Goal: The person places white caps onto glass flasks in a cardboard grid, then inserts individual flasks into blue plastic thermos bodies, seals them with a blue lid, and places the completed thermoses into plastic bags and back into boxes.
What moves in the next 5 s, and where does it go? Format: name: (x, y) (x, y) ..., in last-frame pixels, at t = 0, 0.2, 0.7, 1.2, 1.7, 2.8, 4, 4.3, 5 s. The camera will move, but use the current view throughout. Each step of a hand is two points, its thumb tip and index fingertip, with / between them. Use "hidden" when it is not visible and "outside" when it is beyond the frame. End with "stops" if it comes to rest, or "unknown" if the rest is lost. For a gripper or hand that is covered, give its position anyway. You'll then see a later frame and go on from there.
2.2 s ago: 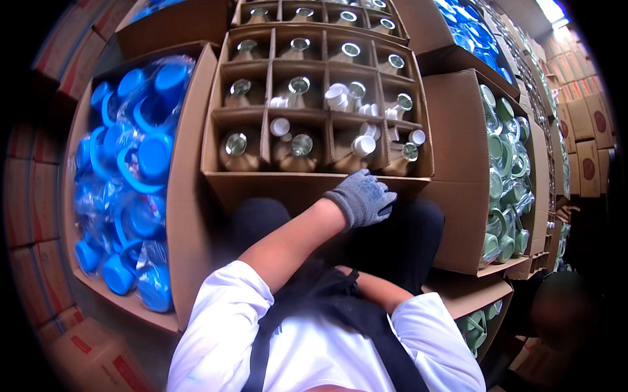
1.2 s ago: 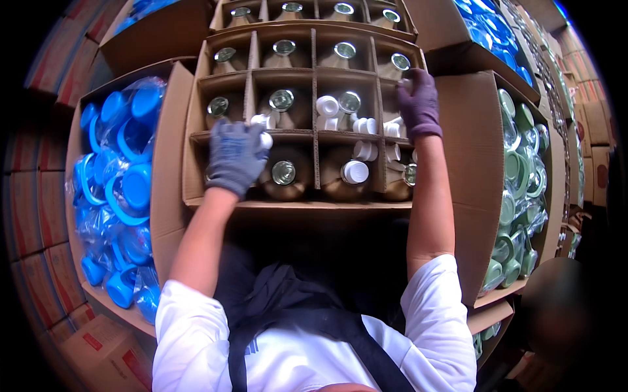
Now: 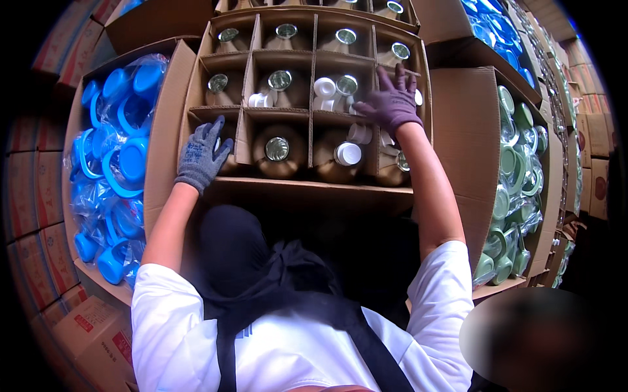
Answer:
white cap: (257, 101) (257, 101) (235, 95) (217, 90) (217, 88) (216, 81) stops
white cap: (354, 68) (353, 59) (348, 33) stops
white cap: (325, 88) (325, 88) (325, 88) (325, 88) (328, 94) hidden (346, 85) stops
white cap: (326, 105) (326, 105) (326, 105) (326, 105) hidden hidden (269, 85) (274, 85) (278, 78)
white cap: (388, 136) (388, 136) (388, 136) (388, 136) hidden hidden (415, 153) (405, 159) (407, 158)
left hand: (227, 144)/(220, 118) (227, 141)/(220, 119) (277, 108)/(258, 93) (213, 85)/(205, 73) (209, 79)/(211, 74) (332, 101)/(316, 83) (260, 86)/(261, 76) (261, 85)/(267, 73) (269, 79)/(268, 55)
right hand: (356, 107)/(371, 99) (355, 114)/(366, 104) (348, 36)/(350, 22) (324, 38)/(339, 20) (324, 110)/(329, 84) (319, 60)/(324, 59) (420, 178)/(421, 161) (410, 181)/(404, 166) (420, 156)/(412, 139)

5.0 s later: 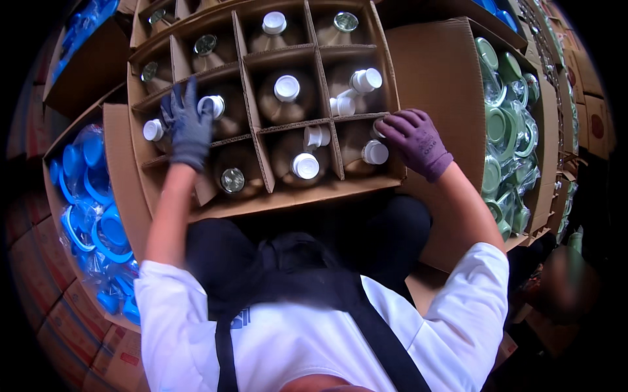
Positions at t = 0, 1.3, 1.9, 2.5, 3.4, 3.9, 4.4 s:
blue thermos body: hidden hidden hidden hidden (156, 299) (164, 359) (150, 374)
clear plastic bag: hidden hidden hidden hidden (156, 293) (160, 358) (156, 369)
white cap: (380, 127) (343, 20) stops
white cap: (317, 136) (286, 127) (151, 75) (145, 83) (130, 101) (130, 101) hidden
white cap: (342, 106) (342, 106) (318, 56) (196, 49) (172, 95) stops
left hand: (207, 103)/(197, 77) (280, 133)/(289, 106) (150, 82)/(142, 71) (169, 50)/(161, 56) (172, 295)/(141, 298) (170, 341)/(159, 343) outside
right hand: (392, 139)/(380, 124) (342, 54)/(340, 25) (335, 78)/(330, 35) (231, 53)/(216, 38) (292, 103)/(282, 68) (230, 299)/(208, 274) (179, 362)/(172, 365)

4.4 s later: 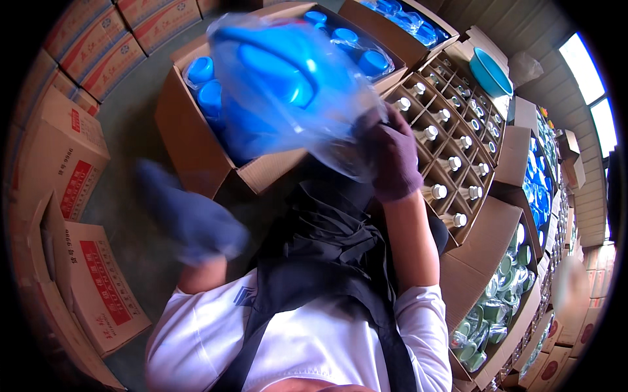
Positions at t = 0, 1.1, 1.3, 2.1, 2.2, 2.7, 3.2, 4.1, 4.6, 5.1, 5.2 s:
blue thermos body: (275, 88) (345, 248) (339, 252) (351, 253) (351, 253) (364, 244) (371, 244) (381, 189) (409, 199) stops
blue round thermos lid: hidden (291, 180) (287, 175) (291, 155) (290, 151) (283, 145) (287, 149) (378, 141) (443, 139) (436, 125) (441, 121)
clear plastic bag: (294, 98) (307, 133) (297, 135) (308, 151) (305, 146) (295, 141) (296, 140) (444, 106) (437, 113) (455, 92) (459, 91)
left hand: (203, 206)/(180, 181) (297, 35)/(297, 19) (302, 86)/(312, 77) (294, 166)/(293, 149) (286, 160)/(290, 147) (275, 136)/(285, 127) (284, 136)/(294, 128) (439, 118)/(439, 112) (404, 99)/(404, 92) (411, 100)/(421, 111) (424, 96)/(426, 94)
right hand: (364, 128)/(366, 119) (421, 326)/(429, 313) (417, 320)/(430, 300) (428, 323)/(433, 297) (406, 333)/(433, 296) (433, 303)/(452, 282) (440, 303)/(455, 279) (373, 239)/(377, 223) (444, 152)/(462, 128) (461, 156)/(460, 128) (474, 139)/(465, 117)

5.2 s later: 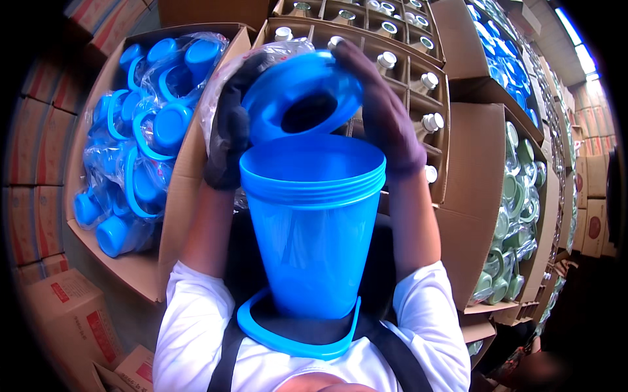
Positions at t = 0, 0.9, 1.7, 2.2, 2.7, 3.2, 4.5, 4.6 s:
blue round thermos lid: (302, 96) (221, 74) (135, 10) outside outside (126, 18) (240, 63) (261, 38)
clear plastic bag: (240, 73) (295, 120) stops
silvered glass flask: hidden hidden (358, 24) outside outside outside hidden hidden
left hand: (245, 86)/(264, 60) (259, 100)/(292, 90) outside outside outside outside (226, 85)/(263, 58) (220, 71)/(242, 44)
right hand: (376, 96)/(342, 56) (393, 129)/(413, 83) (441, 187)/(488, 12) (410, 154)/outside (389, 169)/(389, 93) (388, 200)/(391, 137) (377, 157)/(354, 125) (399, 124)/(371, 85)

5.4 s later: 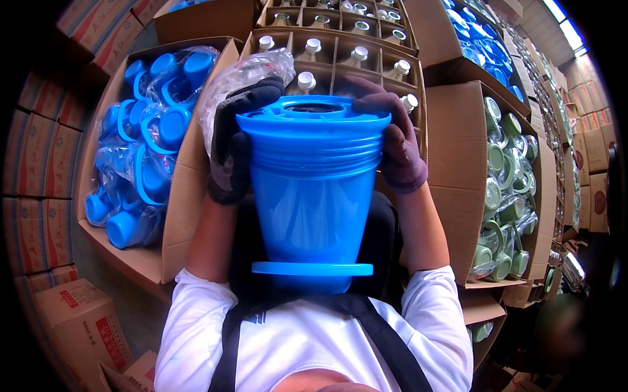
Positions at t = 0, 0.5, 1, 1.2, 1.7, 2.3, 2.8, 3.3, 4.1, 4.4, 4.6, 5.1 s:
blue thermos body: (314, 206) (313, 204) (309, 202) (314, 193) (311, 202) (316, 232) (306, 269) (322, 312) (342, 312) (361, 293) (347, 296) (342, 289)
blue round thermos lid: (313, 116) (314, 118) (310, 120) (315, 110) (312, 120) (329, 146) (326, 181) (361, 257) (414, 292) (438, 256) (427, 256) (406, 239)
left hand: (242, 138)/(268, 93) (211, 107)/(233, 74) (211, 108)/(252, 75) (236, 111)/(265, 80) (233, 113)/(248, 91) (224, 114)/(234, 95) (230, 153)/(278, 121) (299, 189)/(327, 171) (316, 275)/(336, 214) (351, 278)/(355, 221) (334, 275)/(349, 219) (330, 281)/(332, 214)
right hand: (388, 131)/(361, 102) (418, 147)/(394, 85) (441, 121)/(371, 93) (443, 121)/(375, 91) (438, 121)/(385, 91) (433, 111)/(382, 82) (402, 116)/(338, 99) (385, 254)/(401, 228) (438, 262)/(432, 238) (445, 213)/(449, 214) (446, 215)/(447, 204) (429, 194)/(433, 189)

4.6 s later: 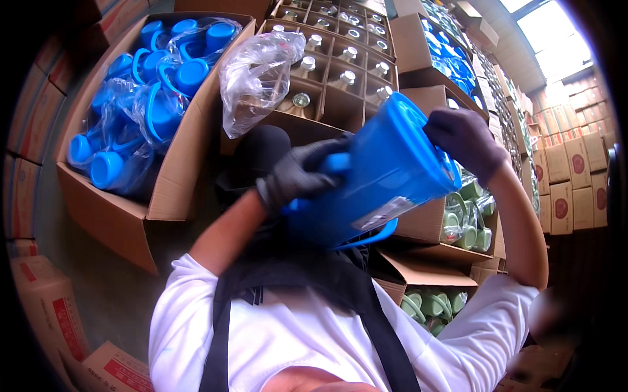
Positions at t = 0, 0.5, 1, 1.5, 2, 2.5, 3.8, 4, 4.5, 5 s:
blue thermos body: (363, 186) (359, 180) (345, 145) (345, 145) (329, 153) (294, 142) (182, 119) (186, 125) (220, 126) (220, 130)
blue round thermos lid: (422, 140) (406, 130) (372, 87) (372, 87) (340, 79) (292, 58) (93, 174) (98, 169) (135, 112) (131, 118)
clear plastic bag: (257, 78) (257, 78) (262, 77) (311, 69) (338, 117) (304, 83) (212, 98) (214, 107) (249, 109) (242, 112)
left hand: (342, 188)/(351, 147) (337, 195)/(338, 142) (246, 95)/(222, 80) (281, 75)/(283, 47) (282, 210)/(295, 190) (269, 157)/(255, 132) (176, 142)/(173, 144) (184, 125)/(182, 128) (170, 133)/(168, 134) (146, 125)/(153, 130)
right hand: (426, 137)/(425, 136) (411, 128)/(413, 129) (379, 64)/(376, 69) (362, 76)/(358, 70) (363, 209)/(364, 201) (347, 182)/(344, 166) (302, 5)/outside (305, 55)/(288, 26) (351, 91)/(343, 67) (345, 101)/(332, 82)

